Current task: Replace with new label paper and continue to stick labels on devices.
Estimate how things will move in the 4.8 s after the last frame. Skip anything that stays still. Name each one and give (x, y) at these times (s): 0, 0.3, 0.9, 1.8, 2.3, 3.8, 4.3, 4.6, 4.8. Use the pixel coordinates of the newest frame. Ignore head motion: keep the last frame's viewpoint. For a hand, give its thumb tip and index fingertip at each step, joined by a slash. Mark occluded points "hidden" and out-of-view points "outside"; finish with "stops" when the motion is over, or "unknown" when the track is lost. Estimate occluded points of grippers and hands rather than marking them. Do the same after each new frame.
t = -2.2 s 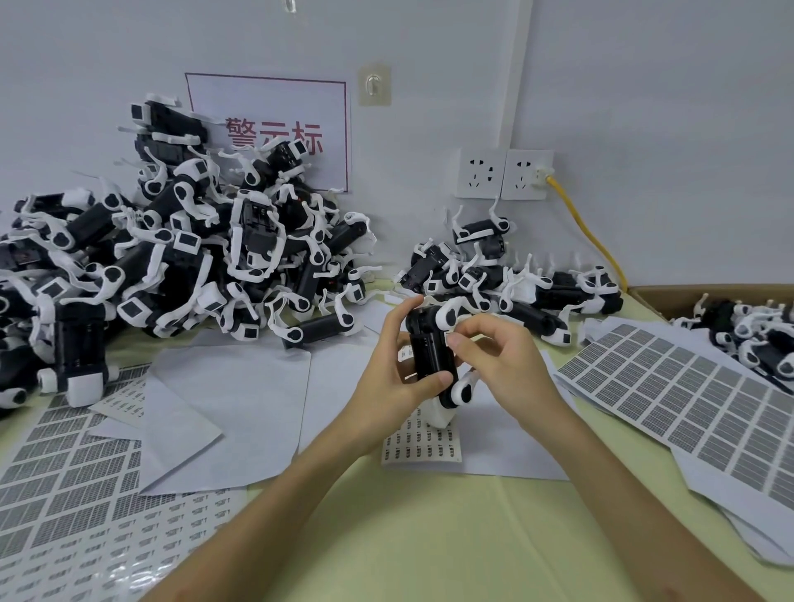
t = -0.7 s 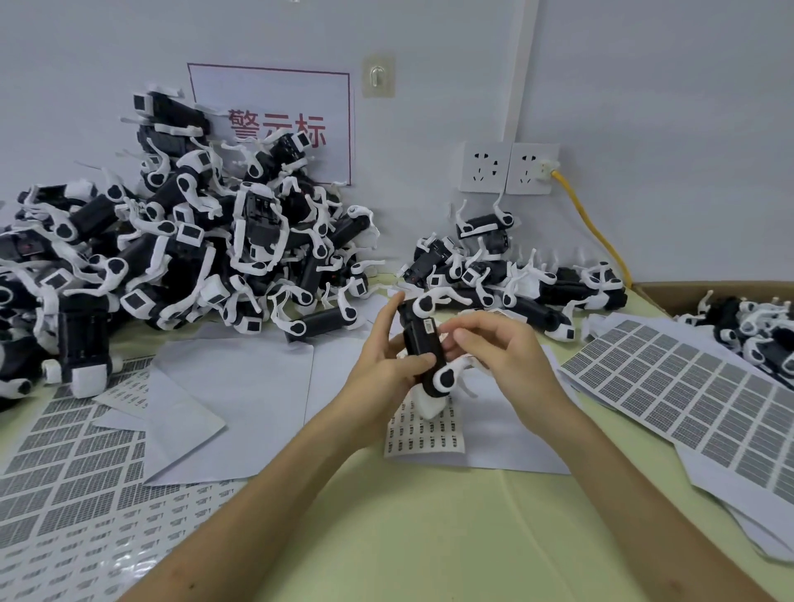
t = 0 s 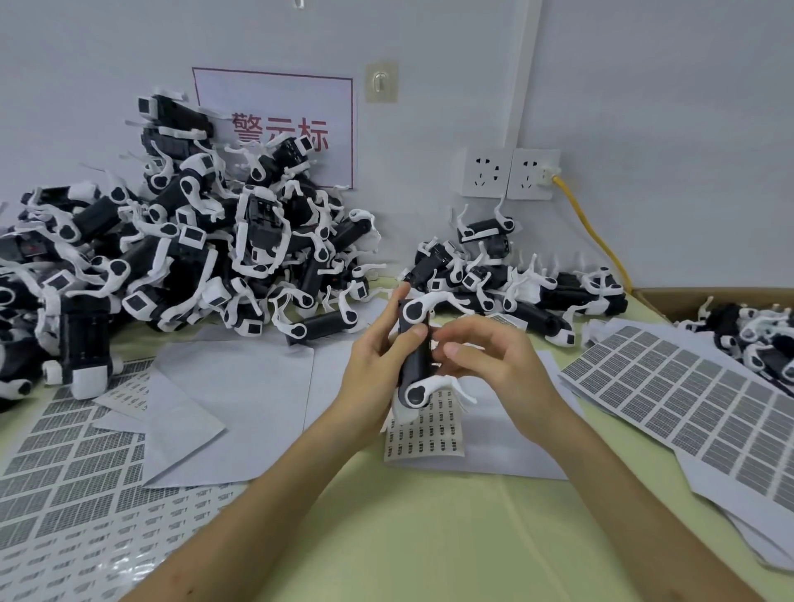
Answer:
black and white robot dog toy: (416, 353) (422, 352) (417, 354) (431, 384) (457, 368) hidden hidden hidden hidden
black and white robot dog toy: (324, 325) (324, 325) (324, 325) (324, 325) (324, 325) (448, 309) (465, 315) (463, 333) (456, 353)
left hand: (422, 329)/(412, 284) (424, 335)/(409, 291) (423, 328)/(433, 303) (436, 331)/(462, 339) (371, 319)/(383, 317) (388, 320)/(397, 323) (430, 350)/(432, 345) (403, 314)/(395, 288) (423, 331)/(429, 321)
right hand: (446, 348)/(436, 339) (453, 345)/(440, 334) (446, 348)/(434, 333) (476, 315)/(437, 324) (492, 341)/(479, 354) (458, 330)/(452, 321) (473, 315)/(453, 331) (473, 325)/(459, 345) (461, 331)/(446, 357)

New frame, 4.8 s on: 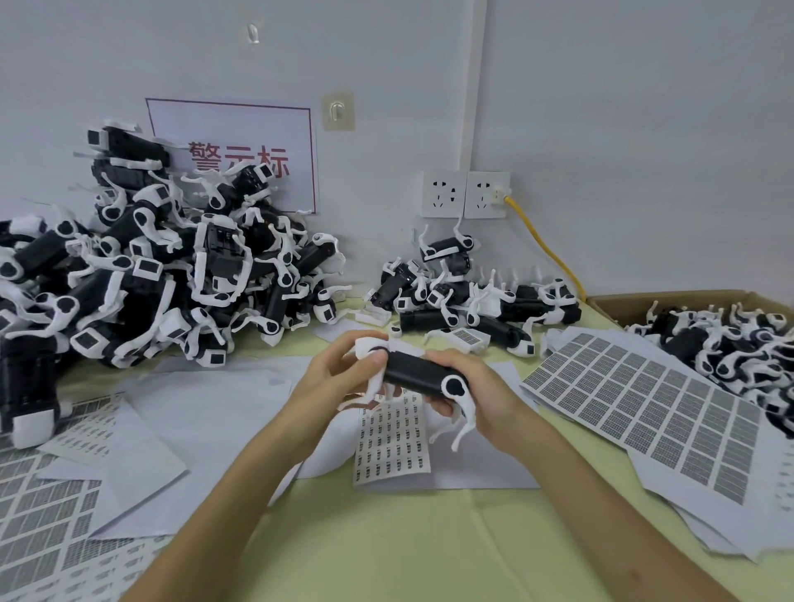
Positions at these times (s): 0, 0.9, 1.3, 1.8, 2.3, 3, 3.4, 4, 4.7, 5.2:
black and white robot dog toy: (414, 374) (316, 343) (313, 338) (348, 344) (342, 336) (339, 336) (339, 336) (343, 339) (340, 334) (355, 341)
narrow sheet of small labels: (392, 428) (389, 417) (394, 392) (402, 381) (400, 374) (400, 371) (400, 366) (400, 375) stops
blank white paper sheet: (468, 452) (468, 452) (457, 440) (460, 429) (462, 329) (466, 322) (470, 313) (454, 427) (460, 419) (451, 409)
left hand: (384, 353)/(392, 342) (351, 344)/(360, 342) (342, 338)/(361, 337) (373, 356)/(403, 357) (373, 361)/(403, 352) (373, 356)/(394, 342) (380, 360)/(404, 341) (381, 370)/(402, 347) (380, 356)/(405, 333) (392, 382)/(406, 347)
right hand: (423, 350)/(410, 376) (409, 403)/(413, 360) (420, 386)/(407, 357) (423, 375)/(411, 340) (414, 367)/(417, 339) (414, 364)/(418, 340) (414, 363)/(427, 344) (417, 367)/(418, 356) (426, 359)/(425, 348) (422, 369)/(428, 364)

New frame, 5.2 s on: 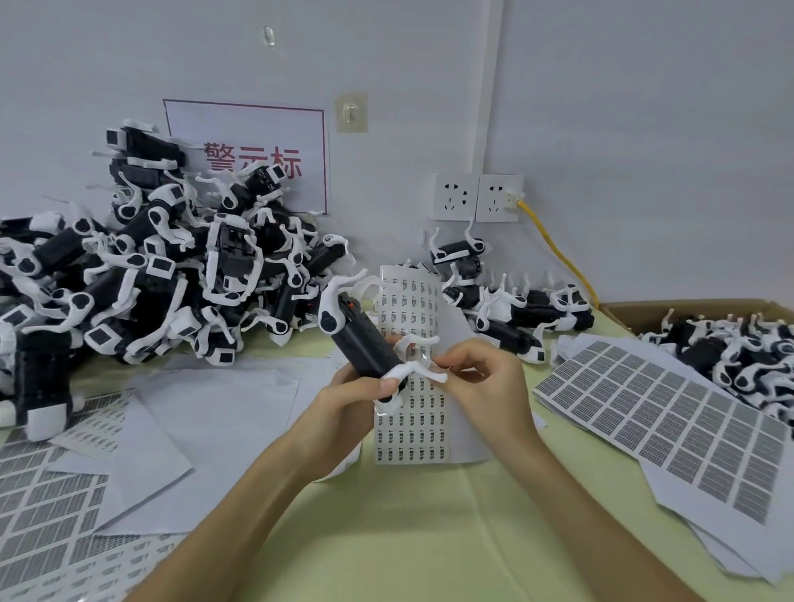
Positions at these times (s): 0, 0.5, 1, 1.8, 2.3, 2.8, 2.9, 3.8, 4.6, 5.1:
black and white robot dog toy: (363, 344) (354, 341) (358, 343) (371, 342) (366, 340) (368, 341) (370, 343) (386, 367) (406, 383) (406, 384)
narrow sheet of small labels: (411, 379) (413, 375) (405, 403) (372, 370) stops
blank white paper sheet: (459, 416) (458, 334) (459, 423) stops
left hand: (399, 387)/(415, 350) (391, 369)/(418, 349) (389, 356)/(410, 354) (386, 353)/(417, 366) (389, 351)/(413, 356) (395, 358)/(413, 360) (400, 361)/(418, 359) (414, 373)/(411, 365) (428, 393)/(417, 375) (431, 394)/(420, 372)
right hand: (430, 373)/(436, 369) (433, 368)/(434, 364) (446, 361)/(442, 355) (436, 361)/(439, 343) (428, 363)/(428, 360) (432, 363)/(431, 364) (432, 366)/(433, 369) (429, 361)/(427, 363) (423, 365)/(420, 375) (426, 366)/(423, 373)

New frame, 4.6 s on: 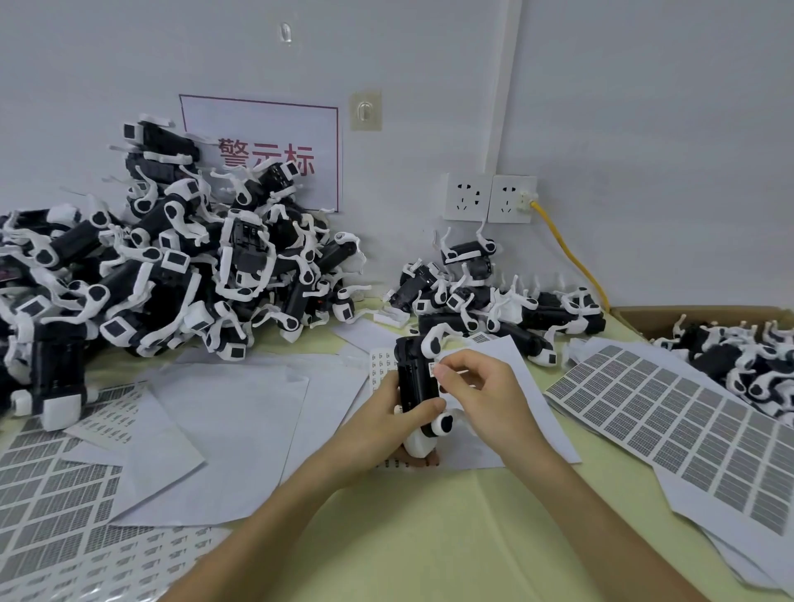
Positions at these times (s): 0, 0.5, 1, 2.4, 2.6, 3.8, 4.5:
black and white robot dog toy: (418, 382) (419, 384) (418, 384) (428, 393) (428, 392) (430, 385) (429, 355)
left hand: (441, 393)/(429, 374) (444, 395)/(432, 371) (445, 397)/(433, 375) (443, 409)/(452, 389) (442, 409)/(450, 394) (441, 400)/(452, 405) (420, 370)/(418, 351)
right hand: (436, 365)/(433, 375) (438, 365)/(436, 373) (439, 365)/(437, 374) (438, 375)/(451, 396) (440, 375)/(447, 398) (446, 368)/(459, 393) (471, 347)/(490, 382)

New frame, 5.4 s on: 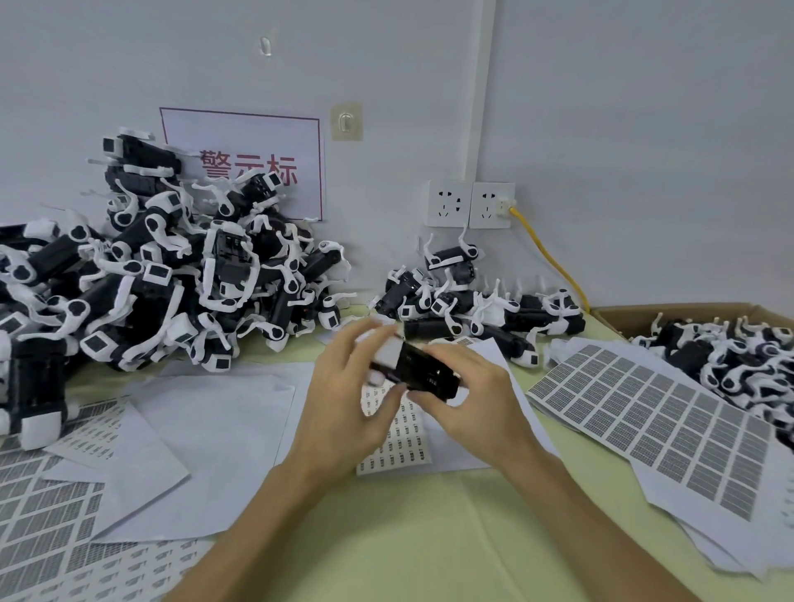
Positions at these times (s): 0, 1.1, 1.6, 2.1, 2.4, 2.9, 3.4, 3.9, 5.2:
black and white robot dog toy: (230, 267) (230, 267) (230, 267) (230, 267) (231, 255) (300, 228) (424, 344) (457, 363) (334, 373)
narrow sheet of small labels: (397, 428) (403, 414) (391, 414) (378, 424) (378, 424) (378, 424) (378, 424) (378, 424) (395, 409)
left hand: (399, 383)/(396, 325) (392, 393)/(388, 374) (401, 423)/(396, 391) (301, 325)/(270, 270) (244, 281)/(219, 247) (318, 260)/(299, 237) (418, 390)/(407, 361) (439, 407)/(431, 388) (352, 359)/(363, 366)
right hand: (410, 392)/(415, 350) (508, 344)/(495, 337) (418, 399)/(403, 388) (402, 438)/(393, 405) (402, 439)/(391, 407) (404, 416)/(397, 386) (431, 354)/(424, 331) (472, 335)/(433, 349) (419, 411)/(412, 364)

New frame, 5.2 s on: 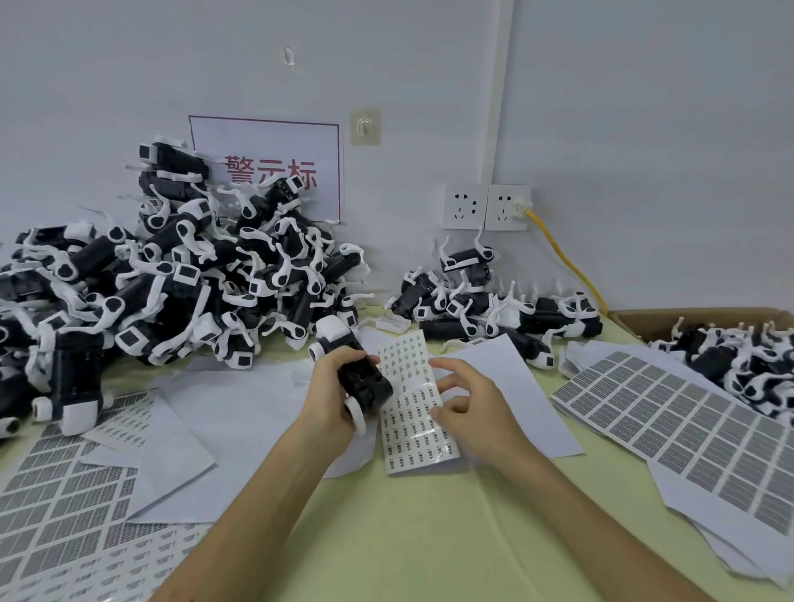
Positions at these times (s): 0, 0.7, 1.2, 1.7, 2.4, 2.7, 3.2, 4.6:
black and white robot dog toy: (354, 369) (366, 373) (364, 370) (370, 371) (373, 368) (372, 370) (370, 370) (405, 392)
narrow sheet of small labels: (413, 402) (433, 387) (432, 380) (435, 389) (434, 383) (434, 385) (428, 385) (389, 454)
blank white paper sheet: (511, 387) (494, 335) (498, 324) (495, 334) (494, 328) (489, 331) (486, 331) (469, 418)
left hand: (369, 357)/(380, 363) (375, 364)/(397, 362) (374, 361)/(389, 357) (380, 364)/(398, 362) (380, 362)/(399, 360) (381, 363)/(401, 361) (379, 362)/(394, 357) (415, 389)/(437, 393)
right hand: (435, 409)/(428, 362) (448, 376)/(447, 353) (451, 375)/(454, 352) (453, 378)/(450, 363) (454, 374)/(455, 359) (453, 374)/(451, 359) (453, 378)/(451, 374) (454, 368)/(458, 351)

